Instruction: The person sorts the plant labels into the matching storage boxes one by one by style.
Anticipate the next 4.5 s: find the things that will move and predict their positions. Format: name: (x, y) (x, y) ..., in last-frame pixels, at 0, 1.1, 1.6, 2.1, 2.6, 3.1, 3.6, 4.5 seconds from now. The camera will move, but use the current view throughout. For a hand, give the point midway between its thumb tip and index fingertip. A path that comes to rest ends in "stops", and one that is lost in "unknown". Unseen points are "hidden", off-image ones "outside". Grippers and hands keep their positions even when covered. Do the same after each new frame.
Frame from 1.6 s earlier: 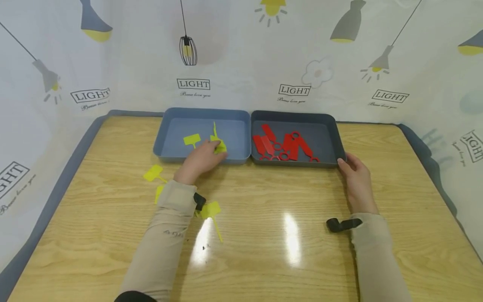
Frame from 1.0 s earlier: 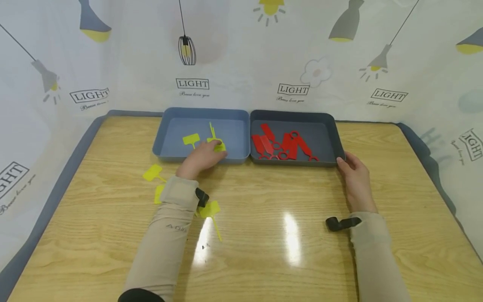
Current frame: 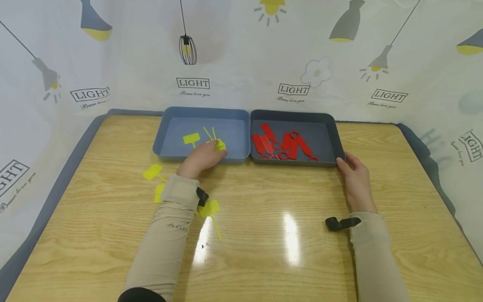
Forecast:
left hand: (224, 145) (228, 148) (229, 154) (220, 167) (206, 174) (180, 176) (188, 182) (189, 187)

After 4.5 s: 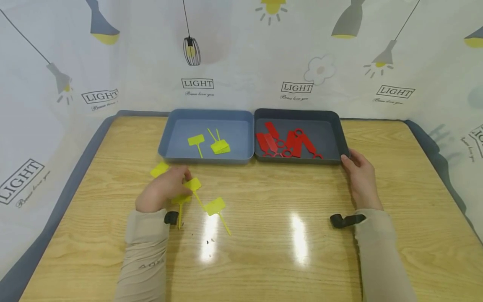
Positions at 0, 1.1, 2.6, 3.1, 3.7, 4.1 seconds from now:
yellow T-shaped plant label: (193, 186) (192, 185) (192, 136) (184, 126) (180, 130) (182, 132)
left hand: (194, 184) (193, 180) (189, 141) (183, 131) (181, 133) (187, 136)

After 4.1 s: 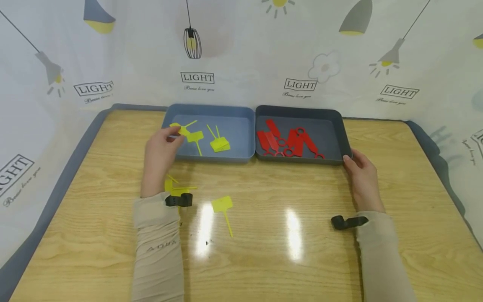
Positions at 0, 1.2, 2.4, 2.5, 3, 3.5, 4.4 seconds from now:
yellow T-shaped plant label: (182, 129) (184, 137) (184, 141) stops
left hand: (187, 133) (188, 137) (191, 142) (192, 143) (195, 141) (198, 139) (223, 178)

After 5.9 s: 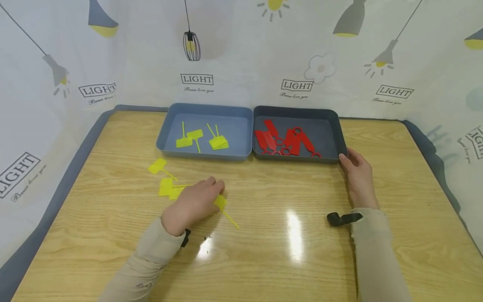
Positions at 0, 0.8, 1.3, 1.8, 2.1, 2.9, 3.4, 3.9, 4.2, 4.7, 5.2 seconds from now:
yellow T-shaped plant label: (221, 205) (223, 201) (217, 192) (218, 174) (214, 163) (206, 133) (207, 139) (206, 139) (206, 139) (206, 138) (208, 134)
left hand: (220, 198) (221, 195) (223, 183) (225, 165) (219, 155) (209, 135) (211, 141) stops

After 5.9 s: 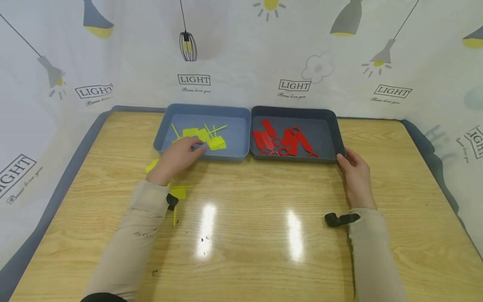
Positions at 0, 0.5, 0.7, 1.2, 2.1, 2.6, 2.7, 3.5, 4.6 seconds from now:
left hand: (208, 147) (200, 149) (196, 150) (191, 161) (172, 177) (166, 181) (166, 182) stops

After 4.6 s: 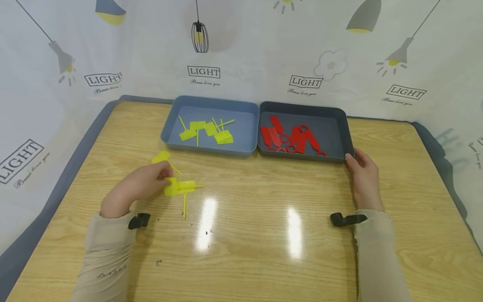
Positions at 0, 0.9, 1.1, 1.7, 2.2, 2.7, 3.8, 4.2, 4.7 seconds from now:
yellow T-shaped plant label: (174, 187) (188, 162) (194, 152) (217, 137) (227, 139) (232, 142) (235, 139) stops
left hand: (175, 178) (187, 159) (192, 152) (216, 141) (226, 142) (232, 143) (236, 143) stops

